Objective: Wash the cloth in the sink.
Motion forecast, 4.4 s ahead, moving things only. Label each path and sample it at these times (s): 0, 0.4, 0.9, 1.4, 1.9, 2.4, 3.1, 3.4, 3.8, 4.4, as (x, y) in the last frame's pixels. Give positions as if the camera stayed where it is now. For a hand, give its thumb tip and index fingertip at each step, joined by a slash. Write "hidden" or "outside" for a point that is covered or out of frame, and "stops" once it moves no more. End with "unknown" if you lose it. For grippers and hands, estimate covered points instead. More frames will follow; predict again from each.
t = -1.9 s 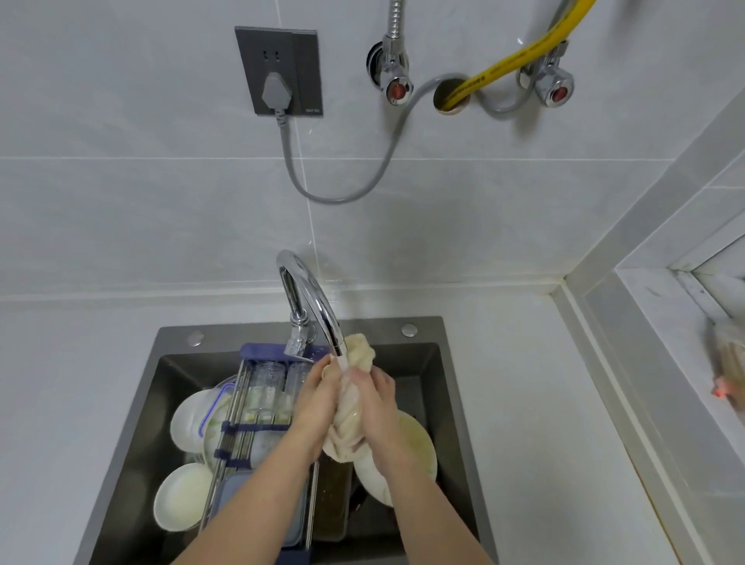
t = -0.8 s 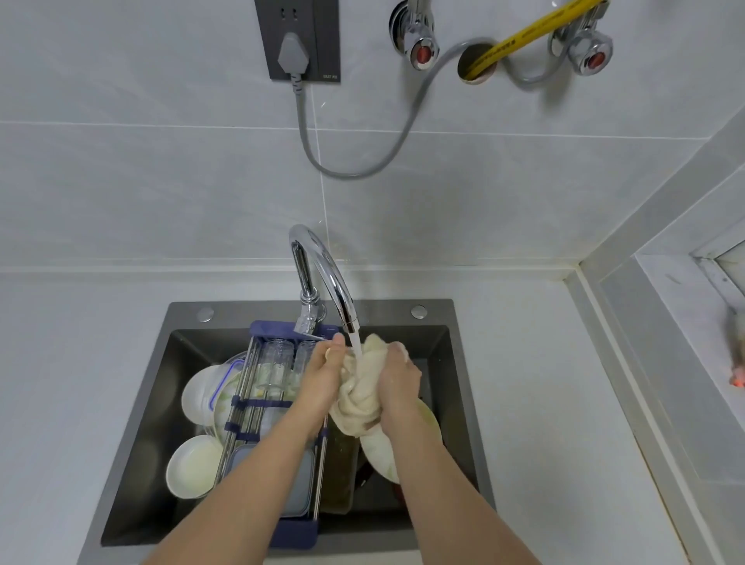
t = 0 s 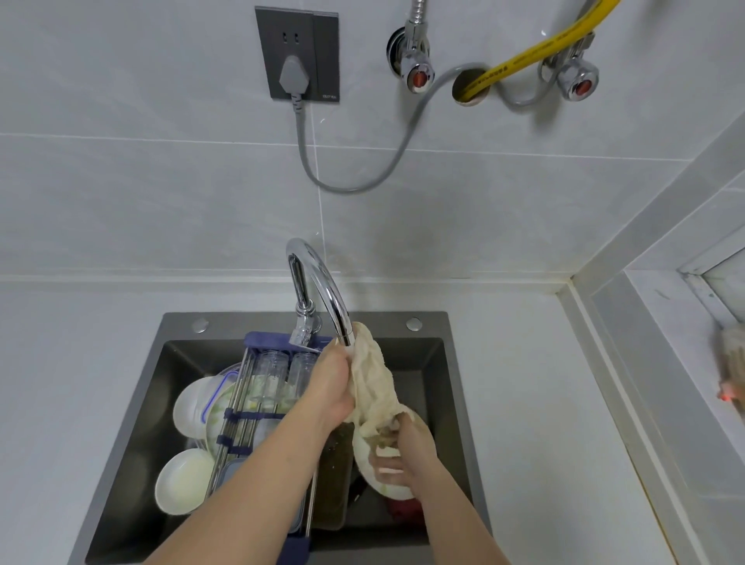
cream cloth with red label: (372, 390) (366, 383) (354, 372) (347, 368) (343, 379) (345, 392) (341, 389) (340, 388) (347, 375) (366, 369)
left hand: (360, 345)/(367, 347) (348, 332)/(366, 352) (336, 357)/(356, 366) (309, 334)/(351, 337) (314, 350)/(344, 357) (343, 348)/(345, 358) (316, 340)/(315, 335) (321, 352)/(341, 356) (339, 345)/(334, 349) (342, 346)/(317, 313)
right hand: (397, 416)/(380, 426) (356, 416)/(380, 359) (351, 385)/(364, 366) (356, 384)/(386, 354) (369, 354)/(365, 353) (357, 345)/(353, 347) (377, 400)/(363, 380) (357, 351)/(354, 360) (354, 339)/(385, 332) (366, 365)/(373, 367)

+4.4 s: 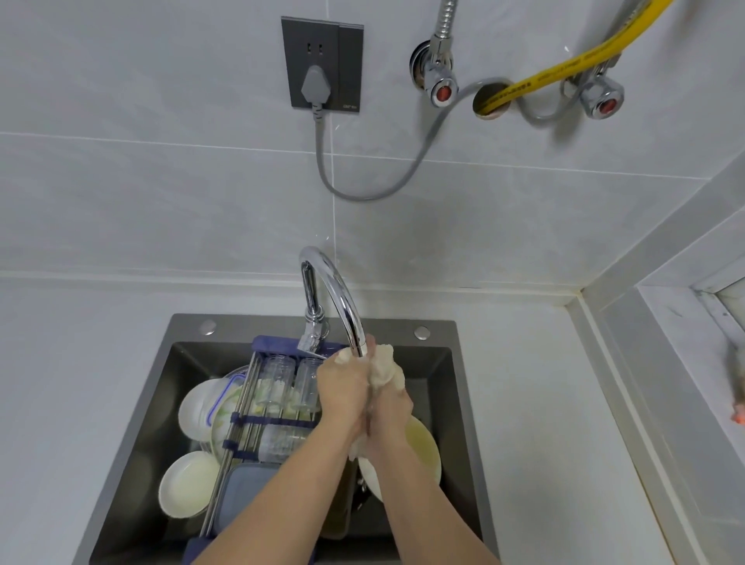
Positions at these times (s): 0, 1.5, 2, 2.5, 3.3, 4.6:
cream cloth with red label: (375, 379) (406, 415) (419, 407) (379, 402) (402, 426) (377, 404)
left hand: (352, 355)/(328, 321) (345, 364)/(351, 361) (373, 404)/(403, 456) (409, 400)/(404, 398) (419, 476)/(399, 400) (378, 443)/(386, 406)
right hand: (374, 375)/(382, 376) (450, 387)/(432, 398) (461, 375)/(440, 381) (424, 417)/(428, 409) (426, 419)/(442, 406) (418, 448)/(411, 367)

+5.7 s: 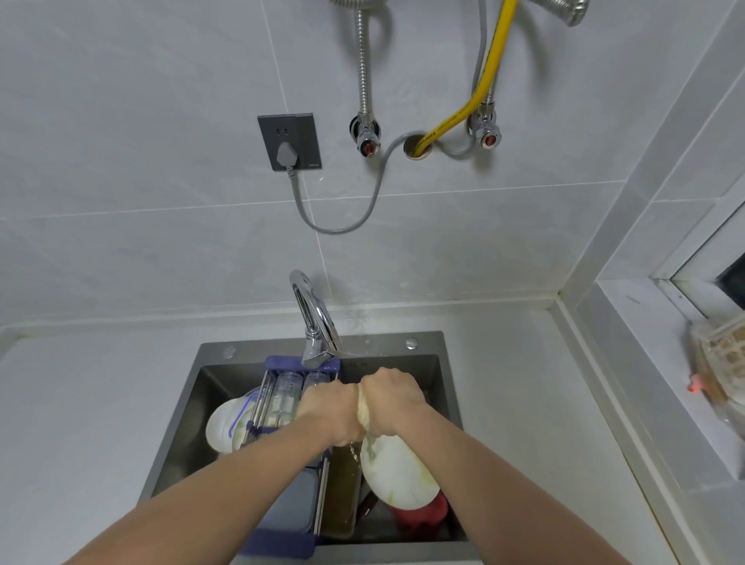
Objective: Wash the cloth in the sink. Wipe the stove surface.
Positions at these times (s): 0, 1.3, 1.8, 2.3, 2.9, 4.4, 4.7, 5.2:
cream cloth with red label: (363, 410) (354, 389) (351, 417) (357, 415) (344, 407) outside outside hidden
left hand: (354, 426)/(349, 404) (342, 420)/(339, 393) (335, 428)/(336, 405) (361, 433)/(355, 395) (344, 456)/(336, 438) outside outside unknown
right hand: (376, 419)/(374, 395) (360, 397)/(348, 356) (367, 427)/(364, 402) (370, 430)/(357, 372) (359, 405)/(347, 361) outside unknown

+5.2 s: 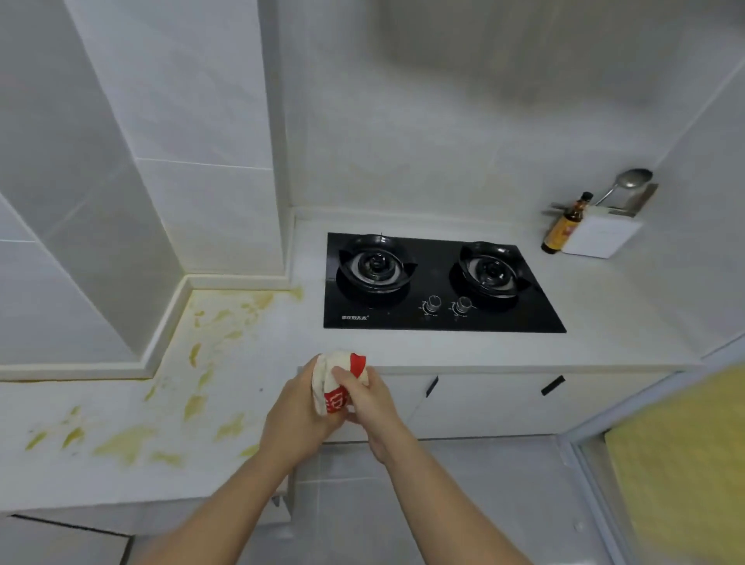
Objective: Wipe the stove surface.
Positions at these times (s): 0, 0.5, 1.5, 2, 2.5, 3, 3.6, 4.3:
cream cloth with red label: (338, 380) (424, 336) (568, 326) (610, 324) (529, 335) (407, 331) (338, 315) (430, 302)
left hand: (350, 409)/(346, 366) (425, 373)/(421, 332) (485, 343)/(488, 336) (493, 326)/(495, 323) (474, 331)/(479, 330) (389, 330)/(400, 330) (337, 291)/(324, 292) (432, 323)/(431, 288)
right hand: (335, 369)/(341, 365) (405, 332)/(423, 329) (565, 332)/(575, 323) (611, 324)/(617, 326) (522, 348)/(536, 332) (400, 351)/(412, 326) (337, 303)/(334, 304) (461, 310)/(452, 317)

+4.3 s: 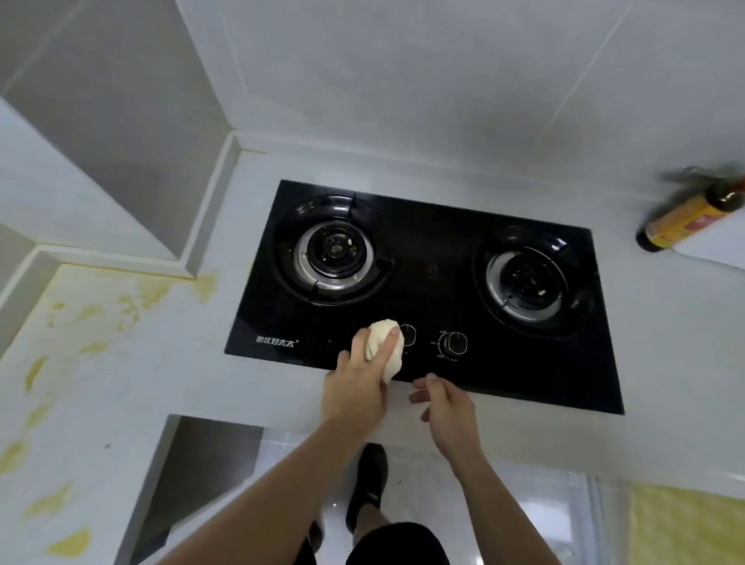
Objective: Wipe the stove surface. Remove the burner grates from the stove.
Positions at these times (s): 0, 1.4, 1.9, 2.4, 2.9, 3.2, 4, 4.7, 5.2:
cream cloth with red label: (384, 347) (278, 315) (249, 305) (310, 331) (256, 301) (259, 259) (307, 278) (302, 237) (298, 237)
left hand: (381, 380)/(390, 326) (293, 359)/(289, 316) (253, 347)/(253, 304) (298, 375)/(315, 323) (262, 328)/(256, 287) (265, 280)/(265, 238) (283, 288)/(312, 281) (281, 248)/(310, 242) (277, 230)/(312, 233)
right hand: (432, 374)/(413, 384) (287, 327)/(287, 314) (246, 319)/(255, 304) (344, 350)/(330, 336) (352, 281)/(353, 316) (345, 290)/(336, 320) (345, 293)/(338, 311) (387, 268)/(396, 286) (380, 268)/(391, 289)

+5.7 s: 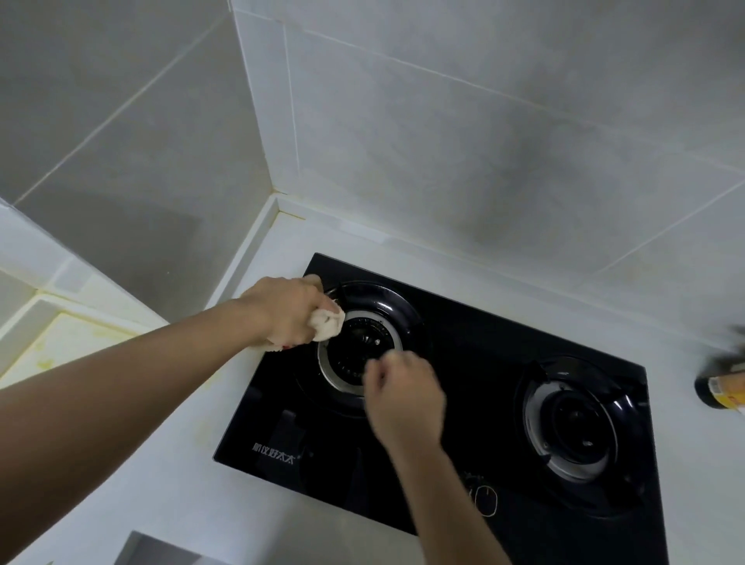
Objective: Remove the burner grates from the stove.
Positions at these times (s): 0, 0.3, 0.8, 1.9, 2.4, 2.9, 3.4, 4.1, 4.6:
cream cloth with red label: (325, 322) (315, 300) (325, 310) (320, 336) (337, 310) (332, 304) (269, 329) (270, 281) (305, 184)
round black burner grate: (363, 345) (364, 346) (360, 344) (360, 345) (358, 346) (358, 346) (359, 339) (373, 300) (428, 266)
left hand: (302, 333)/(340, 316) (300, 315)/(332, 289) (303, 313)/(342, 307) (305, 339)/(343, 335) (315, 303)/(347, 317) (319, 319)/(345, 297) (282, 317)/(274, 280) (294, 299)/(273, 237) (317, 207)/(299, 123)
right hand: (376, 357)/(386, 370) (309, 415)/(321, 403) (406, 407)/(399, 376) (381, 436)/(363, 410) (378, 422)/(385, 416) (381, 426)/(383, 401) (366, 394)/(364, 383) (371, 215)/(402, 267) (521, 136)/(613, 256)

